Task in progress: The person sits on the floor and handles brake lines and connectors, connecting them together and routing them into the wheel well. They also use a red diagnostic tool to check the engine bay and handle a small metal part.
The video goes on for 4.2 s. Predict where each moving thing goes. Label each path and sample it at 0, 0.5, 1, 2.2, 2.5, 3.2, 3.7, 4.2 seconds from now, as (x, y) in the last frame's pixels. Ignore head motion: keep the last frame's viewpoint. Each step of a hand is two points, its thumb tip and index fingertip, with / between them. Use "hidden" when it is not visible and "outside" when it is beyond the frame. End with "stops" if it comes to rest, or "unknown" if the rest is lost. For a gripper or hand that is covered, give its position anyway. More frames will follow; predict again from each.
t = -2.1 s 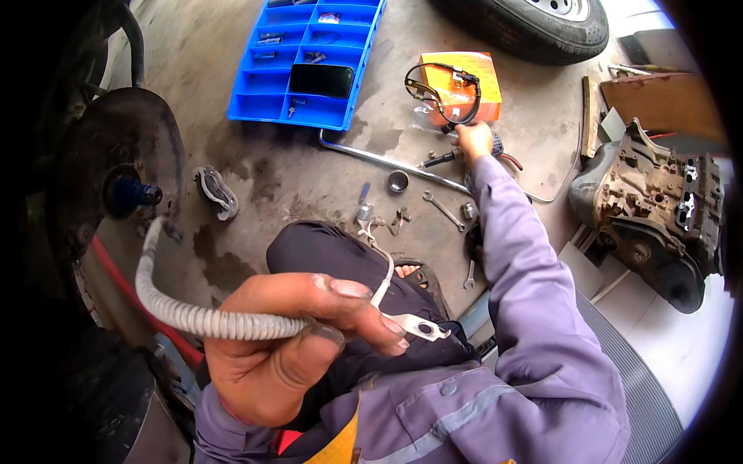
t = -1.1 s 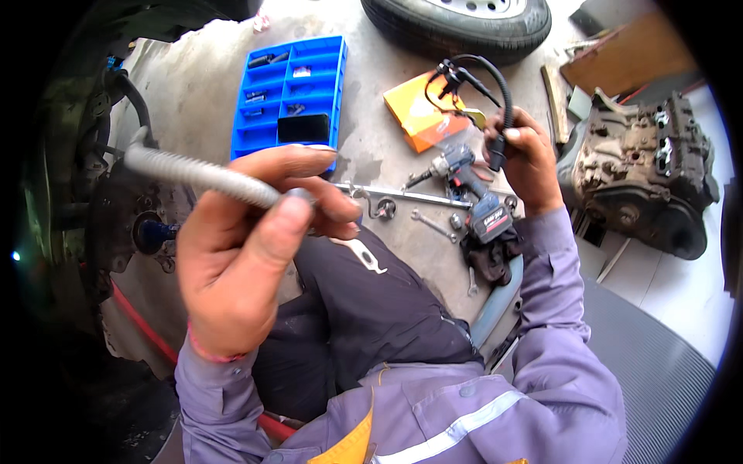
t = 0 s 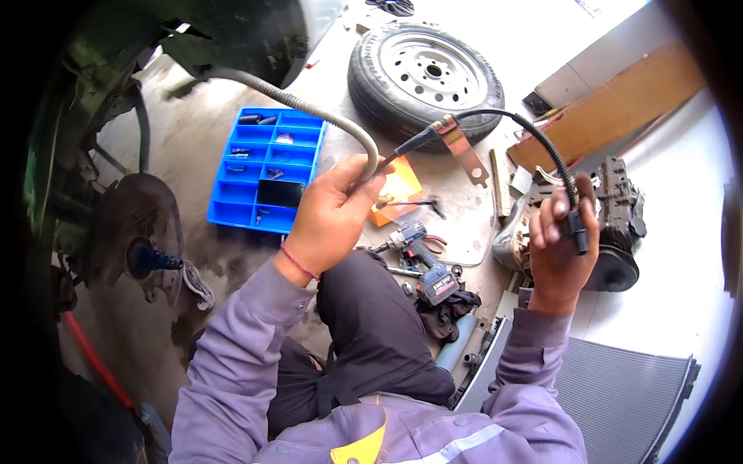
dusty gray sensor cable with metal brackets: (366, 142) (391, 131) (415, 188) (495, 157) (495, 167) (410, 259) (388, 140) (354, 172)
black sensor cable with gold brackets: (447, 125) (428, 109) (481, 165) (465, 176) (453, 176) (469, 187) (499, 186) (504, 178)
left hand: (379, 178)/(387, 161) (399, 161)/(416, 145) (456, 162)/(459, 157) (404, 246)/(412, 207) (399, 221)/(410, 191) (379, 158)/(400, 154) (397, 190)/(412, 185) (405, 208)/(416, 186)
right hand: (588, 207)/(576, 164) (395, 206)/(415, 156) (453, 168)/(432, 170) (516, 160)/(508, 154) (519, 167)/(509, 162) (516, 185)/(471, 153) (528, 181)/(492, 161) (551, 191)/(520, 165)

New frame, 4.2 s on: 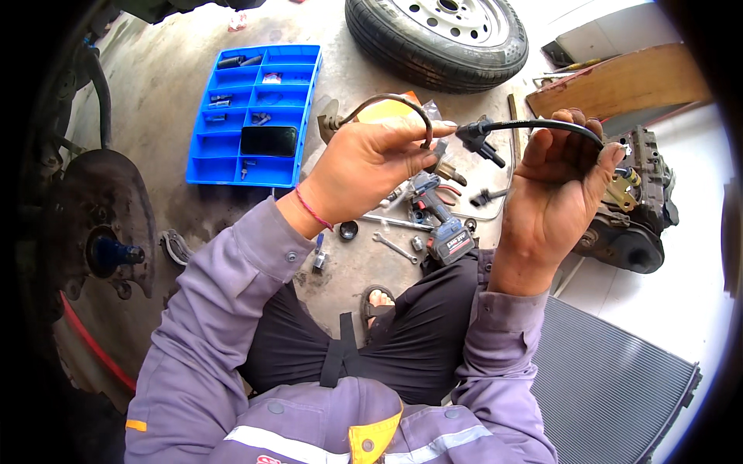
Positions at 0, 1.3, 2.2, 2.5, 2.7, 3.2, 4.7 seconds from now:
dusty gray sensor cable with metal brackets: (360, 109) (375, 90) (370, 97) (353, 96) (350, 102) (374, 190) (604, 76)
black sensor cable with gold brackets: (598, 144) (525, 107) (484, 105) (482, 108) (470, 108) (449, 113) (647, 69)
left hand: (432, 160)/(448, 131) (431, 179)/(450, 153) (419, 169)/(440, 139) (412, 160)/(432, 142) (411, 150)/(424, 153) (409, 142)/(424, 146) unknown
right hand: (625, 166)/(595, 125) (473, 145)/(493, 79) (487, 111)/(471, 97) (474, 118)/(461, 102) (462, 117)/(447, 106) (441, 110)/(431, 115) (584, 186)/(532, 126)

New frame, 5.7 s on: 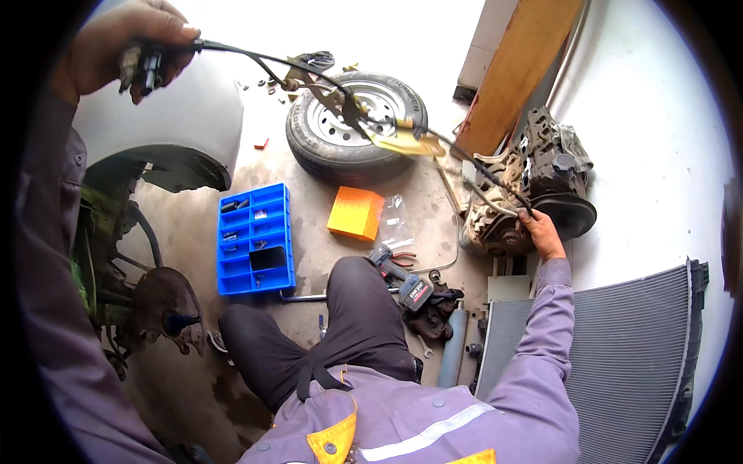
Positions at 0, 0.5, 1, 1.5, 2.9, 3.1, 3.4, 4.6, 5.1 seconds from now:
dusty gray sensor cable with metal brackets: (371, 121) (352, 244) (329, 226) (303, 239) (354, 253) (315, 239) (318, 237) (318, 259) (322, 272)
black sensor cable with gold brackets: (389, 124) (325, 202) (325, 222) (326, 235) (365, 230) (350, 242) (349, 241) (334, 239) (337, 236)
left hand: (214, 40)/(185, 77) (173, 205)/(178, 227) (279, 237)/(290, 244) (320, 266)/(318, 258) (340, 252)/(346, 230) (300, 239)/(298, 223) (303, 253)/(297, 235) (316, 273)/(316, 254) (313, 285)/(315, 265)
right hand: (529, 216)/(528, 226) (501, 211)/(499, 215) (384, 208)/(378, 210) (343, 227)/(347, 224) (341, 223)/(336, 223) (350, 221)/(327, 236) (347, 224)/(338, 233) (334, 241)/(332, 260) (332, 251)/(328, 269)

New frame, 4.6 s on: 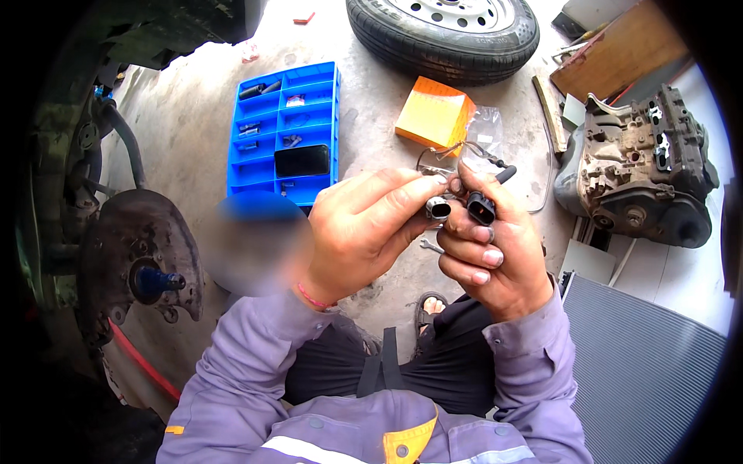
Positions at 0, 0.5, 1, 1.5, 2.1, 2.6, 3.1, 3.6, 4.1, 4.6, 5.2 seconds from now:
dusty gray sensor cable with metal brackets: (439, 191) (444, 190) (424, 165) (434, 119) (412, 111) (412, 92) (420, 109) (422, 129) (401, 190) (428, 213) (430, 226)
black sensor cable with gold brackets: (482, 157) (478, 149) (469, 136) (473, 124) (467, 126) (463, 127) (470, 134) (477, 148) (480, 157) (416, 132) (435, 152)
left hand: (423, 218)/(441, 181) (406, 238)/(425, 202) (406, 231)/(422, 192) (404, 204)/(414, 164) (373, 168)/(385, 139) (364, 164)/(394, 158) (360, 161)/(368, 141) (317, 104)/(316, 94) (409, 201)/(425, 183) (461, 309)/(478, 288) (391, 171)/(377, 147)
right hand: (478, 160)/(473, 201) (461, 177)/(451, 214) (451, 165)/(432, 201) (414, 201)/(427, 184) (432, 191)/(438, 160) (426, 201)/(432, 187) (427, 188)/(423, 163) (545, 171)/(540, 154) (533, 172)/(523, 174) (484, 231)/(483, 197) (529, 311)/(504, 258)

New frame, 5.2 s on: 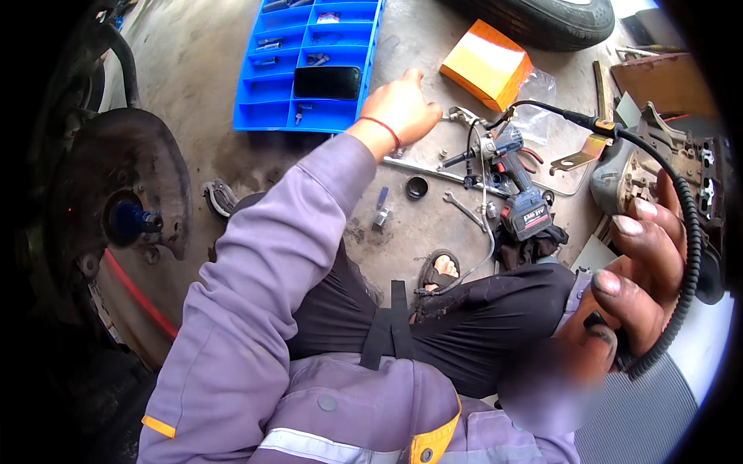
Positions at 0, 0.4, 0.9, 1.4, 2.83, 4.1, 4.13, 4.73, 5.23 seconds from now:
black sensor cable with gold brackets: (546, 108) (567, 152) (549, 70) outside outside outside outside (509, 18) (467, 18)
left hand: (436, 111)/(422, 80) (491, 167)/(507, 141) (508, 150)/(501, 155) (479, 35)/(497, 41) (453, 44)/(474, 44) (421, 47)/(462, 36) (422, 47)/(463, 36) (427, 51)/(458, 56) (418, 42)/(444, 44)
right hand: (603, 354)/(598, 281) (626, 412)/(662, 375) (669, 245)/(667, 195) (588, 154)/(570, 117) (617, 162)/(634, 134) (663, 187)/(636, 135) (663, 188)/(635, 136) (666, 190)/(633, 146) (637, 172)/(604, 149)

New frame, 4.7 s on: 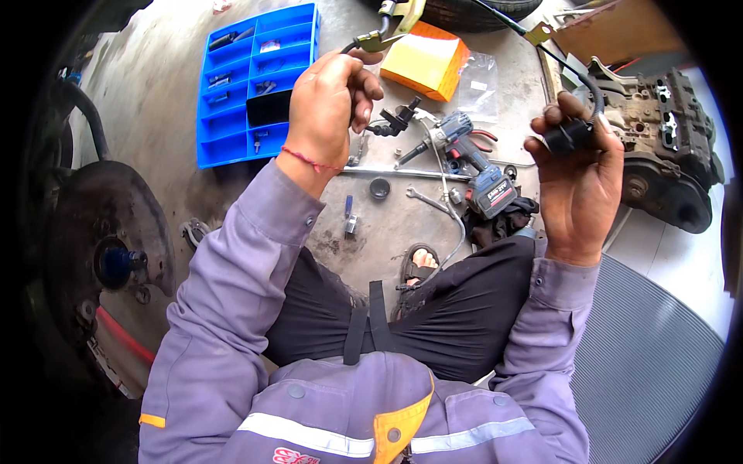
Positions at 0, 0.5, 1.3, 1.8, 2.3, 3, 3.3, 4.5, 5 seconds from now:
dusty gray sensor cable with metal brackets: (441, 172) (441, 172) (441, 172) (441, 172) (441, 172) (441, 172) (441, 172) (533, 223) (649, 366)
black sensor cable with gold brackets: (412, 12) (376, 22) outside (427, 93) (488, 99) (399, 112) (426, 226) (419, 251) (555, 303)
left hand: (349, 61)/(379, 58) (340, 55)/(365, 51) (343, 62)/(367, 57) (407, 119)/(394, 81) (471, 118)/(466, 91) (377, 100)/(368, 104) (420, 247)/(411, 242) (467, 398)/(469, 360) (547, 453)/(588, 405)
right hand: (606, 125)/(561, 94) (570, 116)/(533, 105) (535, 124)/(528, 88) (569, 132)/(558, 82) (478, 139)/(480, 110) (486, 170)/(485, 160) (440, 279)/(447, 249) (515, 377)/(518, 334) outside/(623, 415)

